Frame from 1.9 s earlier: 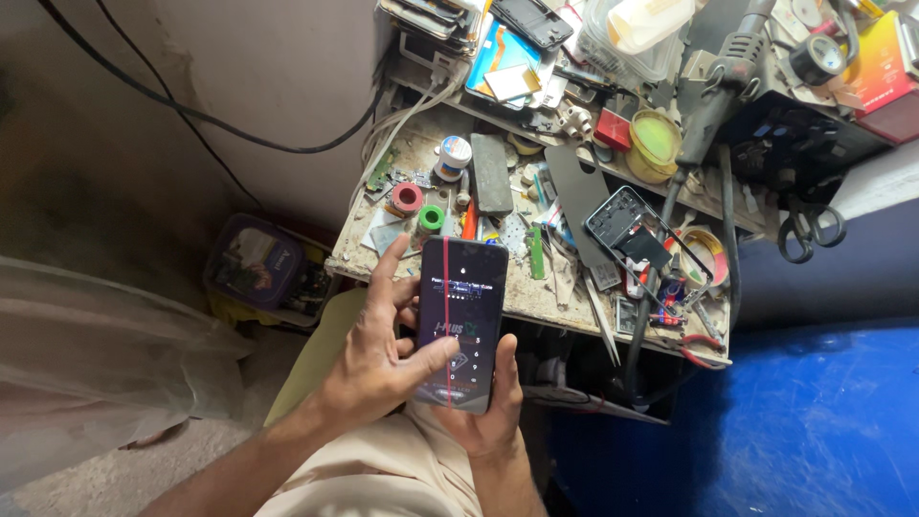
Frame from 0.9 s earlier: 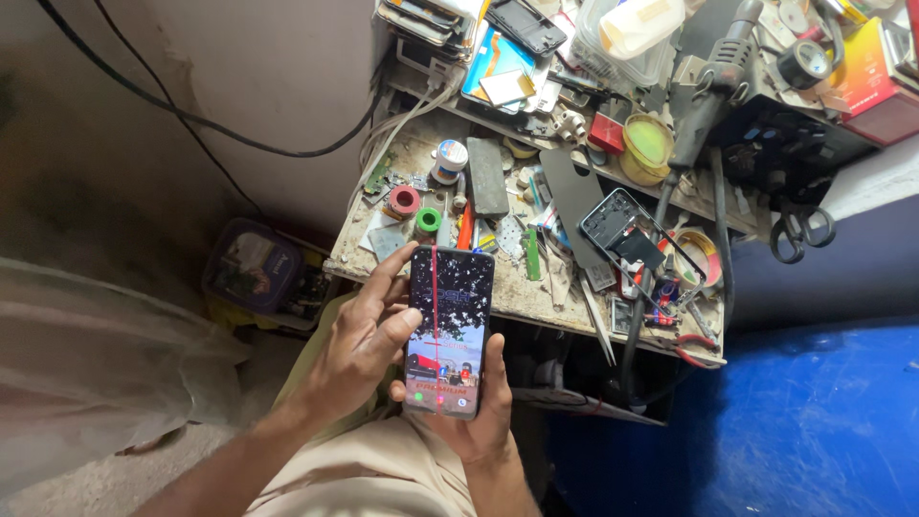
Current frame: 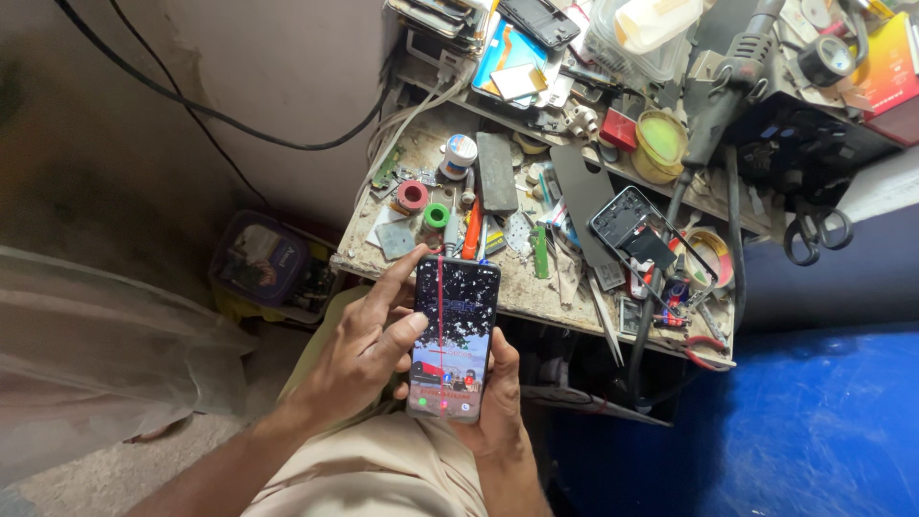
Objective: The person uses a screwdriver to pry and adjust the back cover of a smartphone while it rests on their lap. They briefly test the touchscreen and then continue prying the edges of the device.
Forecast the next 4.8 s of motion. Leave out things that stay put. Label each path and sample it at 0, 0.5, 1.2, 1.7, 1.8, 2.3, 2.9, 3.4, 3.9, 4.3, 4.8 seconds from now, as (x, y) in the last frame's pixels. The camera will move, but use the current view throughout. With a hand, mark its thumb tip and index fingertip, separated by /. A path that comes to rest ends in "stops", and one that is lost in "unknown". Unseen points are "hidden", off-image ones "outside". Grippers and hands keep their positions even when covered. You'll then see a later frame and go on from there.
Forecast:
smartphone with exposed battery and pink rubber band: (454, 339) (447, 339) (398, 334) (368, 334) (371, 335) (374, 336) (381, 339) (389, 335) (407, 341) stops
small gray screwdriver: (452, 231) (452, 231) (452, 231) (452, 231) (446, 231) (499, 223) (556, 301) (557, 297) (514, 307) stops
left hand: (419, 322)/(424, 247) (415, 323)/(418, 246) (402, 318)/(434, 293) (359, 299)/(402, 282) (362, 302)/(396, 285) (377, 303)/(387, 278) (386, 311)/(388, 279) (398, 314)/(384, 257) (418, 320)/(394, 252) stops
right hand: (501, 328)/(427, 315) (496, 326)/(427, 315) (392, 369)/(421, 312) (450, 258)/(460, 240) (432, 245)/(451, 216) (514, 229)/(507, 212) (532, 288)/(545, 279) (534, 282)/(545, 276) (496, 308)/(512, 289) stops

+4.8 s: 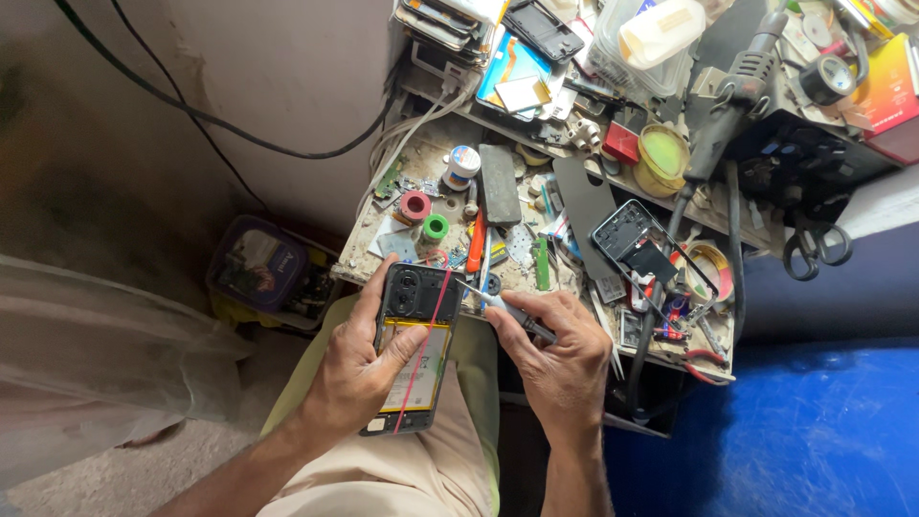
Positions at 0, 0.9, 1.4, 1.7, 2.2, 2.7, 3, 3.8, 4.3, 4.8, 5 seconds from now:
smartphone with exposed battery and pink rubber band: (409, 349) (415, 346) (414, 345) (414, 344) (415, 332) (414, 327) (405, 322) (403, 325) (400, 334) (405, 333) (407, 330)
small gray screwdriver: (515, 314) (513, 315) (510, 315) (509, 315) (502, 316) (480, 308) (480, 314) (460, 314) (471, 341) (468, 334) (467, 332)
left hand: (421, 331)/(391, 257) (419, 337)/(390, 260) (419, 338)/(392, 263) (419, 339)/(393, 264) (418, 338)/(394, 264) (415, 343)/(394, 269) (406, 340)/(386, 269) (394, 349)/(384, 280) (395, 359)/(385, 293) stops
right hand: (493, 314)/(509, 294) (492, 314)/(507, 294) (490, 312)/(505, 295) (489, 312)/(504, 295) (481, 317)/(496, 291) (477, 310)/(486, 295) (459, 325)/(481, 292) (459, 329)/(474, 303) (457, 335)/(465, 322) (467, 329)/(467, 327) (469, 331)/(467, 325)

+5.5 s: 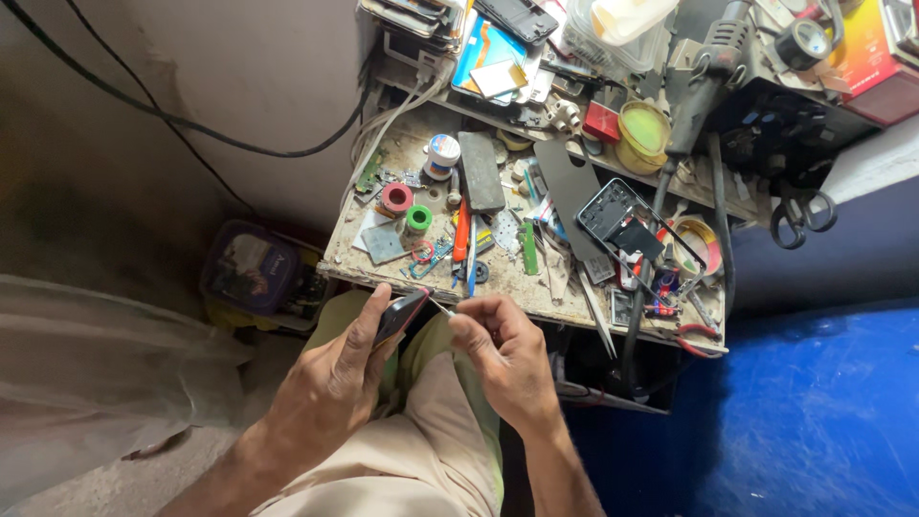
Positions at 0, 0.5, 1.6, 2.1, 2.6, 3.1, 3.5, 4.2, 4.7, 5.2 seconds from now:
smartphone with exposed battery and pink rubber band: (395, 323) (370, 357) (380, 353) (381, 364) (380, 363) (376, 363) (375, 358) (380, 324) (374, 318) (373, 316)
small gray screwdriver: (451, 314) (550, 299) (471, 319) (446, 344) (442, 343) (451, 337) (449, 340) (429, 328) (422, 322) (437, 331)
left hand: (387, 346)/(379, 284) (377, 348)/(353, 270) (391, 337)/(395, 286) (394, 326)/(406, 323) (393, 328)/(405, 325) (394, 335)/(405, 321) (387, 346)/(396, 319) (373, 365)/(394, 320) (362, 359)/(387, 317) (358, 360)/(384, 315)
right hand: (451, 327)/(462, 310) (526, 283)/(534, 277) (464, 331)/(471, 309) (434, 353)/(440, 329) (430, 355)/(435, 332) (438, 346)/(443, 322) (433, 338)/(434, 312) (428, 328)/(443, 320) (421, 332)/(435, 304) (420, 329)/(432, 313)

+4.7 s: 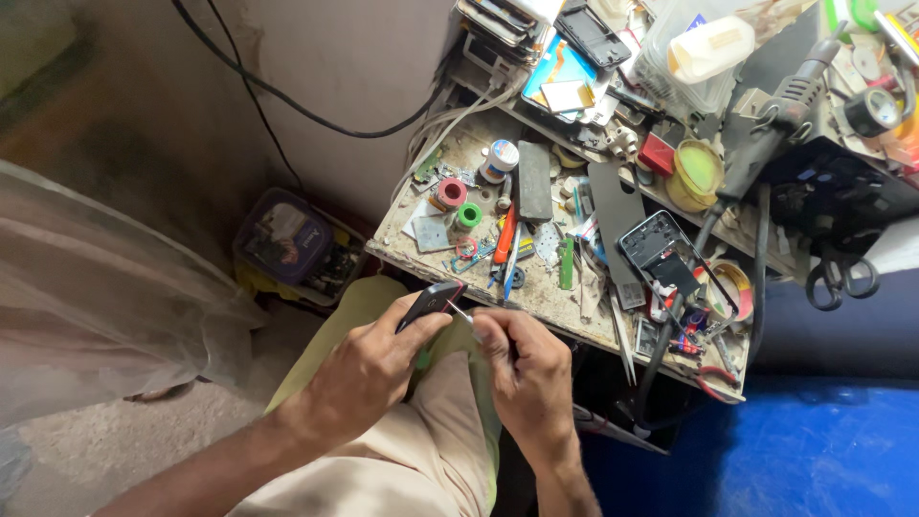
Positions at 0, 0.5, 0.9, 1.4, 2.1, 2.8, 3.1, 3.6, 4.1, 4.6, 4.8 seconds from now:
smartphone with exposed battery and pink rubber band: (428, 310) (428, 308) (426, 310) (424, 310) (428, 311) (407, 321) (421, 310) (429, 400) (416, 395) (411, 387) (420, 384)
small gray screwdriver: (472, 322) (485, 334) (482, 336) (469, 326) (479, 336) (440, 418) (462, 394) (502, 327) (594, 319) (597, 324) (580, 351)
left hand: (409, 347)/(442, 311) (405, 348)/(440, 309) (404, 348)/(441, 309) (404, 347)/(439, 310) (406, 348)/(442, 312) (419, 300)/(363, 219) (411, 302)/(366, 224) (420, 371)/(454, 372) (429, 359)/(442, 340) (426, 360)/(408, 288) (437, 363)/(451, 350)
right hand: (470, 332)/(486, 307) (470, 328)/(483, 315) (469, 330)/(482, 320) (467, 329)/(475, 316) (476, 329)/(487, 311) (408, 429)/(410, 401) (456, 383)/(453, 366) (484, 340)/(473, 334) (581, 314)/(599, 297) (585, 316)/(597, 307) (553, 339)/(564, 323)

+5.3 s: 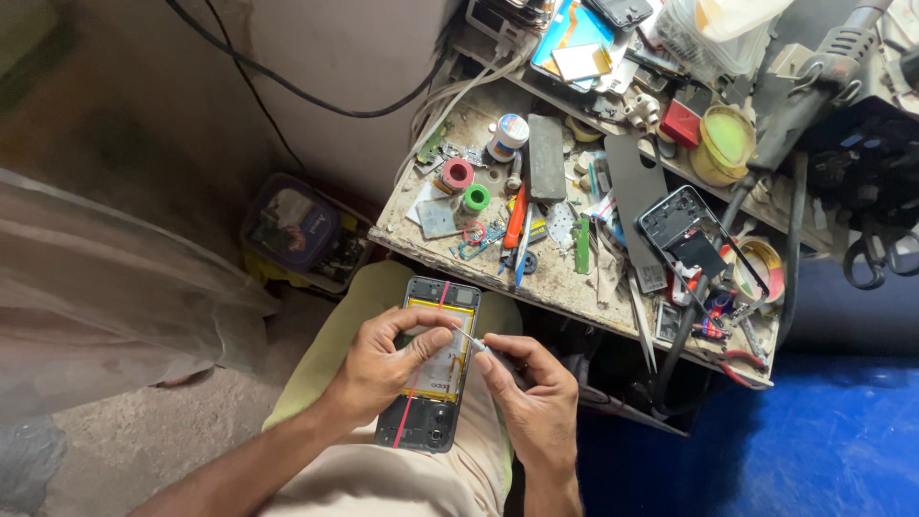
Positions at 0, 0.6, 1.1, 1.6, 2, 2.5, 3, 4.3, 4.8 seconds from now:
smartphone with exposed battery and pink rubber band: (429, 365) (428, 366) (428, 367) (423, 367) (432, 333) (431, 319) (435, 316) (449, 303) (420, 336)
small gray screwdriver: (497, 358) (501, 362) (498, 368) (476, 346) (469, 342) (474, 348) (466, 338) (482, 322) (593, 284)
left hand: (444, 336)/(456, 328) (441, 334)/(454, 333) (438, 336)/(451, 333) (441, 351)/(449, 330) (434, 357)/(451, 328) (419, 361)/(442, 320) (419, 357)/(447, 315) (435, 337)/(464, 302) (434, 311)/(448, 295)
right hand: (480, 363)/(487, 341) (484, 368)/(491, 346) (480, 374)/(488, 351) (460, 350)/(477, 335) (455, 346)/(469, 334) (457, 347)/(475, 332) (466, 338)/(477, 326) (484, 330)/(489, 324) (573, 273)/(587, 263)

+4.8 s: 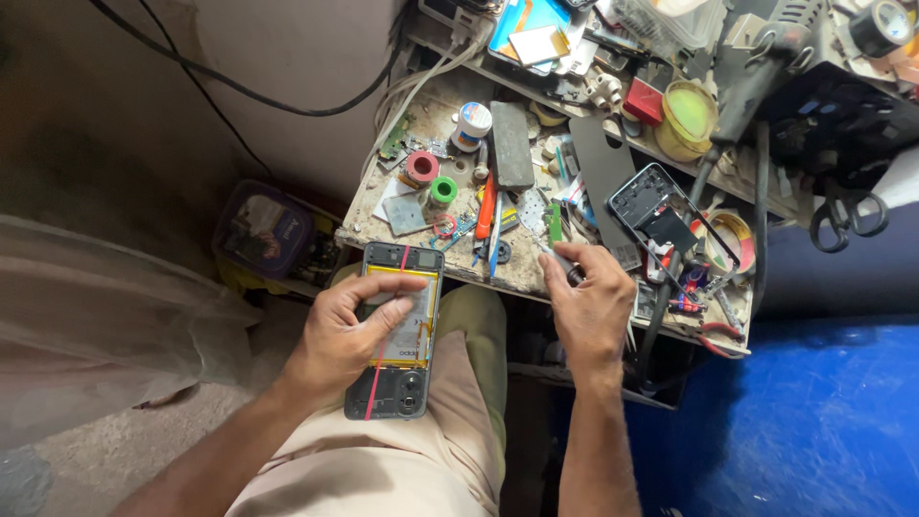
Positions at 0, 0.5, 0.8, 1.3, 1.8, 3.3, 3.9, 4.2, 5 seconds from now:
smartphone with exposed battery and pink rubber band: (395, 332) (402, 329) (429, 330) (423, 334) (422, 333) (425, 319) (425, 304) (424, 297) (422, 294)
small gray screwdriver: (564, 267) (570, 288) (496, 322) (490, 327) (491, 329) (503, 310) (494, 317) (495, 311) (493, 307)
left hand: (407, 306)/(420, 289) (420, 302)/(432, 289) (446, 305)/(459, 290) (435, 300)/(450, 296) (435, 301)/(448, 298) (422, 331)/(451, 299) (416, 340)/(447, 307) (411, 337)/(446, 305) (408, 330)/(444, 298)
right hand: (544, 258)/(558, 247) (548, 274)/(564, 264) (479, 330)/(491, 310) (472, 335)/(481, 314) (473, 333)/(481, 313) (488, 309)/(500, 290) (473, 322)/(498, 291) (478, 312)/(497, 300) (480, 312)/(493, 286)

